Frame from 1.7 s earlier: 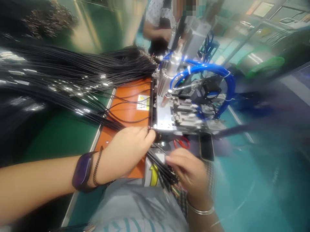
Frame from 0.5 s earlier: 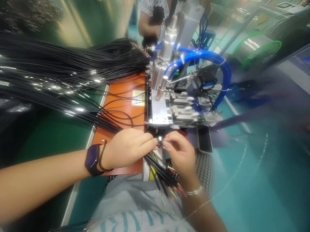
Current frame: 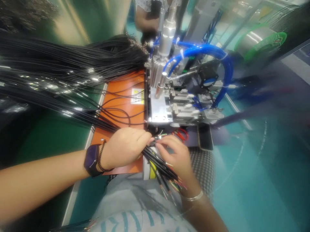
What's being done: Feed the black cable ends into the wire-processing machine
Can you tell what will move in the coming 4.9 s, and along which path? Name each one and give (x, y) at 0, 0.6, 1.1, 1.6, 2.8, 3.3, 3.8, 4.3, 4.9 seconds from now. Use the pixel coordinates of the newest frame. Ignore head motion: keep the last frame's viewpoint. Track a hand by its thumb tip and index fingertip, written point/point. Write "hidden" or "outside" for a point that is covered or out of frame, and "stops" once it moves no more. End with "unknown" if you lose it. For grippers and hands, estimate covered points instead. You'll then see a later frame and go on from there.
bundle of black cables: (105, 124) (105, 126) (105, 126) (105, 126) (114, 125) (113, 127) (111, 126) (109, 124) (110, 130)
left hand: (150, 143)/(148, 140) (148, 143)/(148, 141) (148, 143)/(147, 141) (145, 144)/(156, 137) (142, 142)/(161, 136) (138, 145)/(160, 137) (142, 141)/(158, 137) (147, 142)/(148, 140) (141, 148)/(148, 138)
right hand: (160, 144)/(157, 145) (161, 136)/(157, 135) (161, 138)/(158, 139) (163, 136)/(164, 141) (163, 138)/(164, 141) (165, 136)/(163, 138) (163, 135)/(162, 135) (163, 134)/(163, 136) (164, 139)/(162, 140)

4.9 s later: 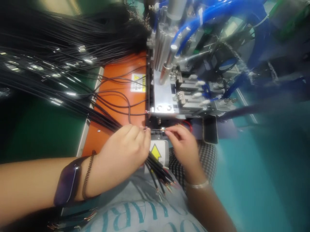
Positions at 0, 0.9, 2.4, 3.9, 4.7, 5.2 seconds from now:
bundle of black cables: (106, 121) (96, 114) (98, 119) (105, 115) (109, 116) (110, 116)
left hand: (141, 141)/(149, 131) (137, 139)/(143, 134) (149, 142)/(148, 144) (147, 133)/(163, 129) (145, 135)/(162, 130) (146, 136)/(163, 130)
right hand: (167, 131)/(164, 133) (161, 156)/(152, 157) (164, 137)/(162, 139) (167, 128)/(166, 129) (170, 125)/(168, 128) (168, 127)/(167, 131)

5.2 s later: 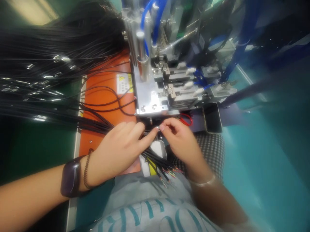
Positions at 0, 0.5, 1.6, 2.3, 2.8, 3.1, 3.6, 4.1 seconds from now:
bundle of black cables: (96, 126) (96, 126) (94, 126) (91, 133) (86, 129) (83, 122) (84, 114) (85, 118)
left hand: (140, 139)/(157, 130) (139, 139)/(157, 130) (140, 137)/(159, 128) (135, 146)/(143, 135) (125, 147)/(136, 145) (129, 137)/(134, 138) (120, 132)/(134, 124) (126, 133)/(137, 126)
right hand: (162, 126)/(162, 130) (162, 126)/(163, 129) (160, 127)/(160, 129) (161, 126)/(163, 127) (162, 169)/(153, 174) (157, 162)/(147, 163) (162, 167)/(148, 143) (152, 146)/(145, 139)

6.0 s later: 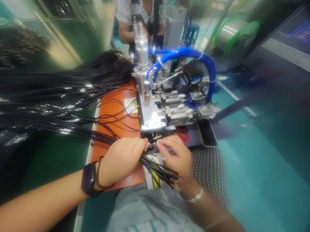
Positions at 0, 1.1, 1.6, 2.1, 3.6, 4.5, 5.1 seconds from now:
left hand: (146, 147)/(144, 147) (143, 149)/(153, 140) (145, 154)/(157, 144) (146, 154)/(157, 144) (148, 152)/(160, 143) (145, 152)/(159, 143) (143, 152)/(159, 142)
right hand: (159, 144)/(157, 143) (160, 140)/(160, 144) (161, 143)/(161, 145) (162, 140)/(161, 141) (163, 142)/(161, 145) (163, 141)/(163, 139) (161, 139)/(162, 144)

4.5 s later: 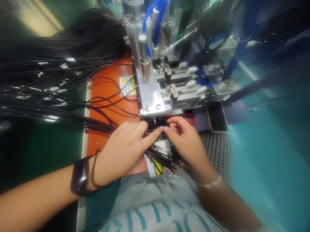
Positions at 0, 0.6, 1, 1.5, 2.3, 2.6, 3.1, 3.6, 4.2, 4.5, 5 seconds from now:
bundle of black cables: (100, 126) (100, 126) (100, 126) (100, 127) (98, 127) (97, 127) (96, 127) (94, 130) (90, 128) stops
left hand: (146, 140)/(161, 129) (142, 140)/(161, 129) (141, 139)/(161, 130) (143, 139)/(161, 129) (145, 139)/(151, 134) (146, 139)/(150, 135) (141, 142)/(142, 144) (138, 146)/(141, 141) (135, 144)/(141, 138) (145, 142)/(155, 131) (145, 136)/(142, 138)
right hand: (166, 128)/(166, 125) (164, 126)/(164, 131) (164, 126)/(163, 131) (165, 127)/(165, 129) (165, 126)/(166, 128) (165, 126)/(164, 129) (163, 125)/(166, 130) (166, 147)/(159, 141) (160, 149)/(151, 147) (161, 136)/(155, 137) (156, 138)/(152, 140)

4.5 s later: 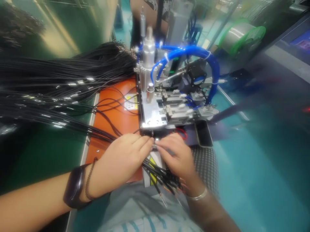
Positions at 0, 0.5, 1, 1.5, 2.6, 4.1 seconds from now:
bundle of black cables: (101, 134) (100, 134) (102, 134) (105, 132) (106, 136) (107, 135)
left hand: (144, 151)/(153, 142) (144, 146)/(141, 148) (144, 148)/(149, 144) (144, 146)/(157, 141) stops
right hand: (158, 146)/(154, 146) (153, 148)/(150, 150) (158, 142)/(154, 145) (162, 142)/(161, 144) (160, 138)/(159, 142) (162, 140)/(162, 142)

